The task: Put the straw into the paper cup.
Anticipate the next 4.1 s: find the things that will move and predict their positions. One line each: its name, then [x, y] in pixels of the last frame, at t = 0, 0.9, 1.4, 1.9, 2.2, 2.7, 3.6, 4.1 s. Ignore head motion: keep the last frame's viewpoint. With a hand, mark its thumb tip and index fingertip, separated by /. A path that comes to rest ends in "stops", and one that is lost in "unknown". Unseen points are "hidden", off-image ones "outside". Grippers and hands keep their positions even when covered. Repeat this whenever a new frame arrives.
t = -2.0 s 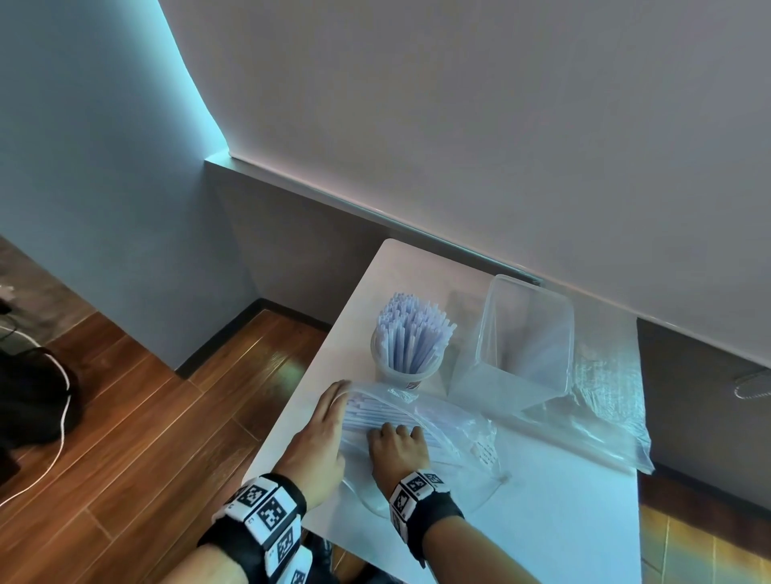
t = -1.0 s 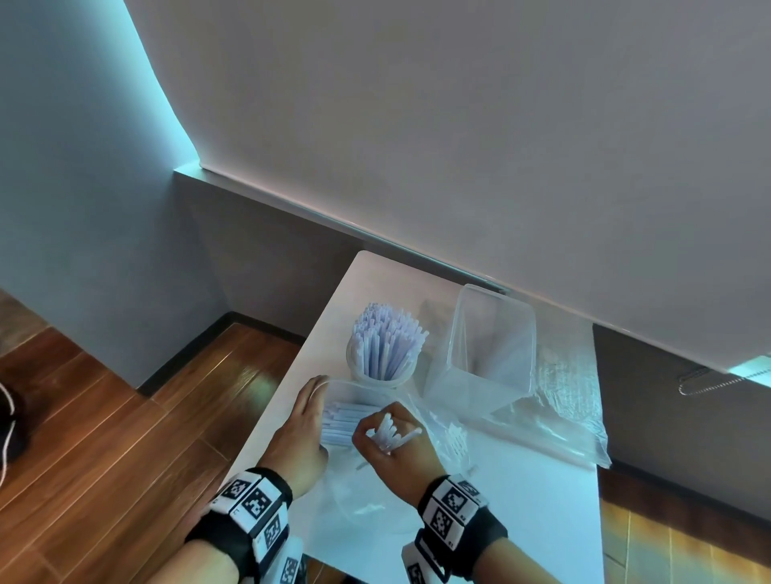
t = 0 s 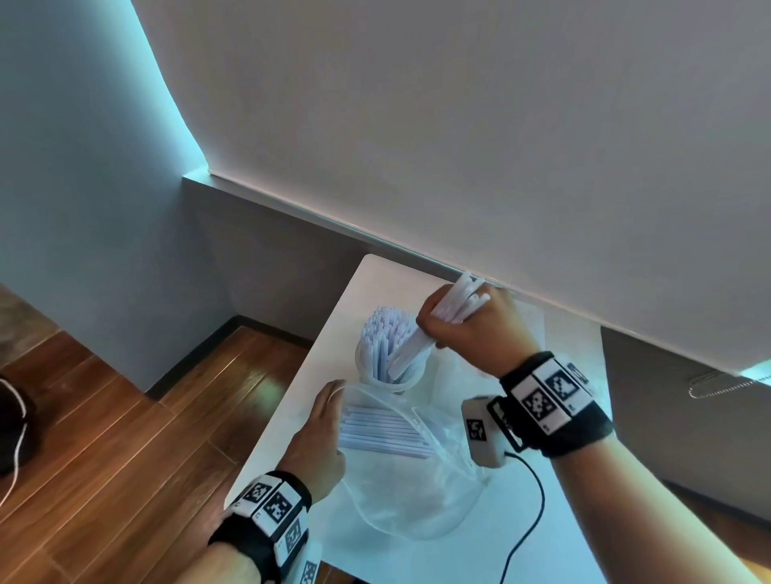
bunch of wrapped straws: hidden hidden hidden hidden hidden hidden [360, 438] [399, 430]
clear plastic straw bag: [407, 460] [404, 460] [403, 464] [398, 466] [425, 454] [418, 453] [417, 450] [390, 461]
right hand: [433, 321]/[436, 330] [399, 315]/[391, 300] [376, 364]/[368, 330] [375, 404]/[352, 399] [384, 458]/[371, 439] [374, 492]/[367, 469] [373, 454]/[372, 444] [373, 430]/[389, 439]

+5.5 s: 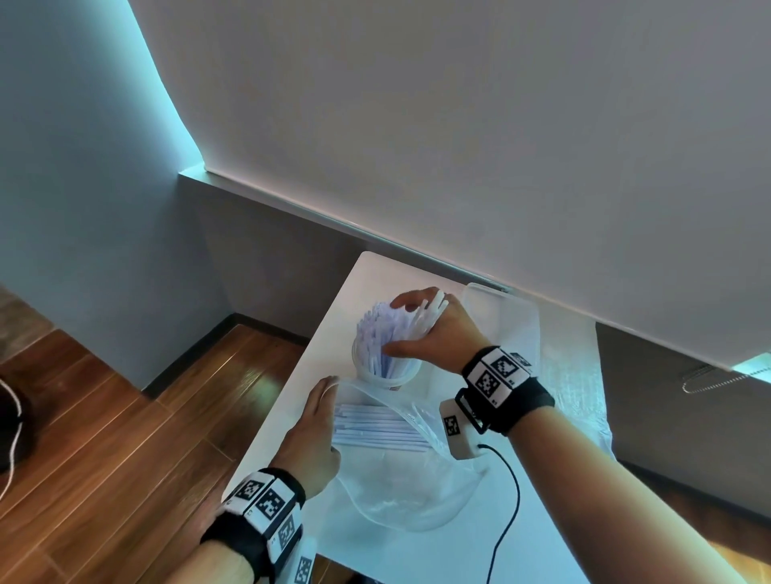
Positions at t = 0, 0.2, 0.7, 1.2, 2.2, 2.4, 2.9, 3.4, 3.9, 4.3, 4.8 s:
clear plastic straw bag: [404, 458] [403, 456] [399, 456] [402, 455] [401, 455] [402, 455] [393, 459] [416, 445] stops
right hand: [381, 349]/[392, 309] [386, 324]/[401, 278] [403, 312]/[411, 289] [417, 316]/[404, 300] [377, 359]/[362, 325] [384, 349]/[377, 320] [375, 370]/[354, 354] [386, 488]/[371, 450] [385, 489]/[372, 461] [381, 484]/[370, 459] [367, 453]/[370, 434]

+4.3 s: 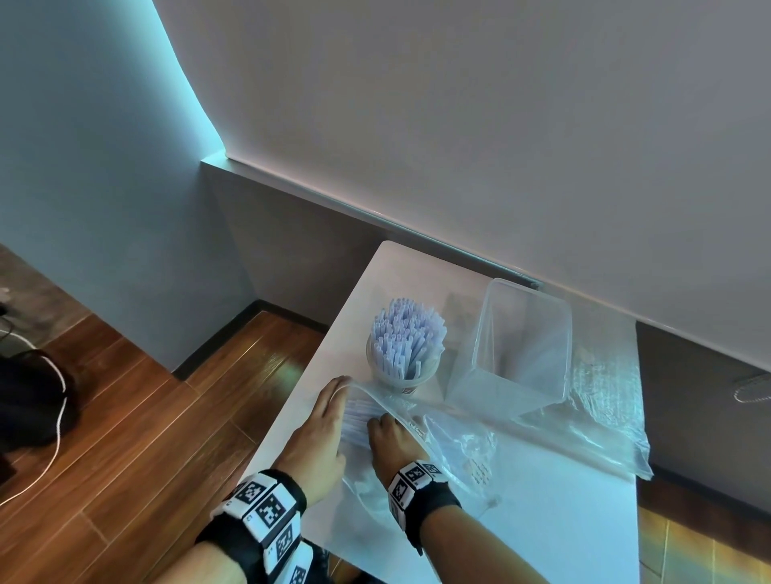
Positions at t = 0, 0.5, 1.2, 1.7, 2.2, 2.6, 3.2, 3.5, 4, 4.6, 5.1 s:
bunch of wrapped straws: hidden [366, 436] [412, 435] [411, 442] [416, 427] [463, 312] [426, 328] [423, 325] hidden hidden hidden
clear plastic straw bag: [429, 449] [429, 451] [409, 458] [410, 463] [405, 465] [421, 460] [420, 462] stops
left hand: [337, 445]/[351, 373] [337, 440]/[350, 371] [345, 439]/[352, 365] [347, 439]/[352, 366] [347, 445]/[353, 369] stops
right hand: [395, 483]/[384, 457] [381, 452]/[384, 432] [390, 444]/[400, 449] [396, 458]/[399, 463] [407, 432]/[408, 433] [440, 328]/[439, 318] [402, 359]/[405, 310] [398, 330]/[402, 316] [410, 310]/[404, 307] [415, 325]/[404, 307] [389, 369]/[387, 322]

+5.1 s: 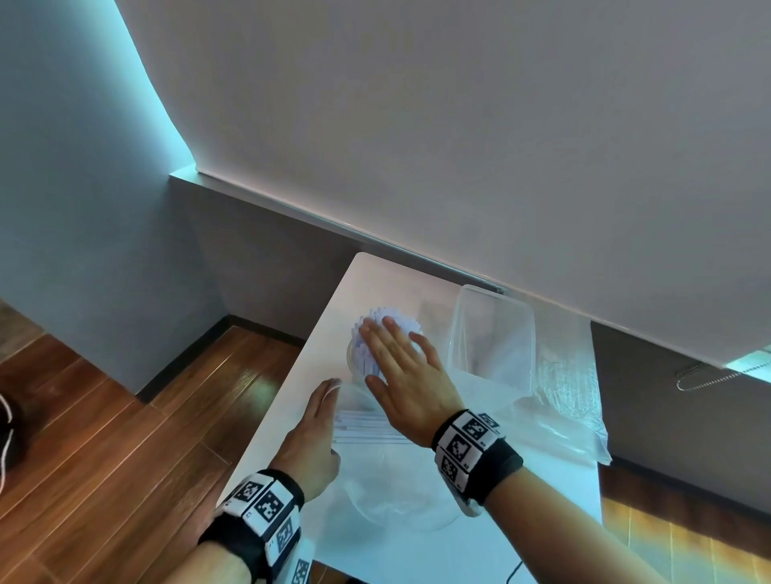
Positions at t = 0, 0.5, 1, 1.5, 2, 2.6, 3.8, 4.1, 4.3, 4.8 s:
bunch of wrapped straws: hidden hidden hidden hidden hidden [351, 437] [398, 440] [424, 437] [449, 413] [430, 422]
clear plastic straw bag: [398, 462] [395, 463] [418, 451] [417, 447] [416, 448] [407, 454] [395, 459] [395, 475] stops
left hand: [336, 448]/[338, 374] [335, 447]/[338, 374] [326, 456]/[339, 382] [327, 456]/[341, 381] [326, 454]/[339, 382] [322, 458]/[336, 384] [352, 483]/[366, 412] [326, 519]/[364, 438] [320, 519]/[341, 505] [370, 487]/[378, 442]
right hand: [371, 373]/[367, 328] [370, 366]/[380, 317] [359, 445]/[354, 416] [374, 435]/[365, 392] [370, 468]/[368, 454] [360, 441]/[366, 439] [380, 453]/[388, 459] [401, 448]/[400, 447] [427, 422]/[426, 423] [411, 432]/[429, 442]

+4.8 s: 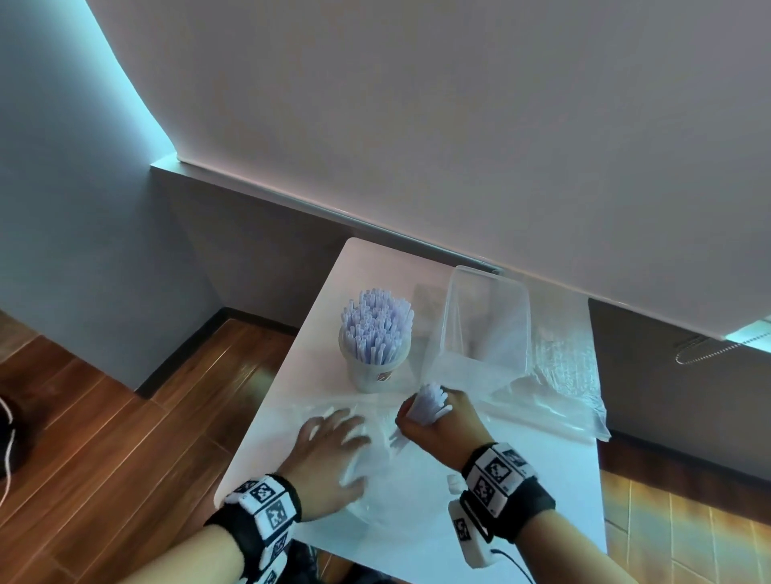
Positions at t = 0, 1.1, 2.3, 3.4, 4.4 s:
bunch of wrapped straws: [424, 409] [397, 312] hidden hidden hidden
clear plastic straw bag: [392, 465] [398, 448] stops
left hand: [366, 476]/[373, 431] [404, 372]/[374, 319] [400, 362]/[349, 311] [405, 366]/[356, 313] [401, 365]/[358, 309]
right hand: [406, 420]/[424, 429] [370, 353]/[377, 307] [378, 322]/[374, 318] [390, 317]/[399, 317] [379, 335]/[379, 341]

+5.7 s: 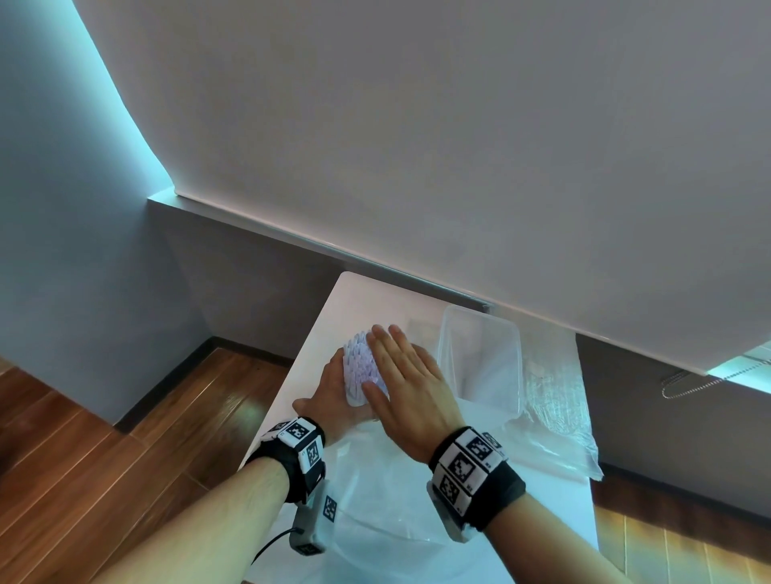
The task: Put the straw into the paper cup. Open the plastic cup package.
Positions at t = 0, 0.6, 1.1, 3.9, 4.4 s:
plastic cup package: [552, 402] [552, 402] [552, 402] [552, 402] [641, 380]
right hand: [366, 383]/[371, 337] [330, 354]/[348, 339] [346, 343]/[349, 336] [587, 442]/[604, 406] [715, 361]/[702, 347]

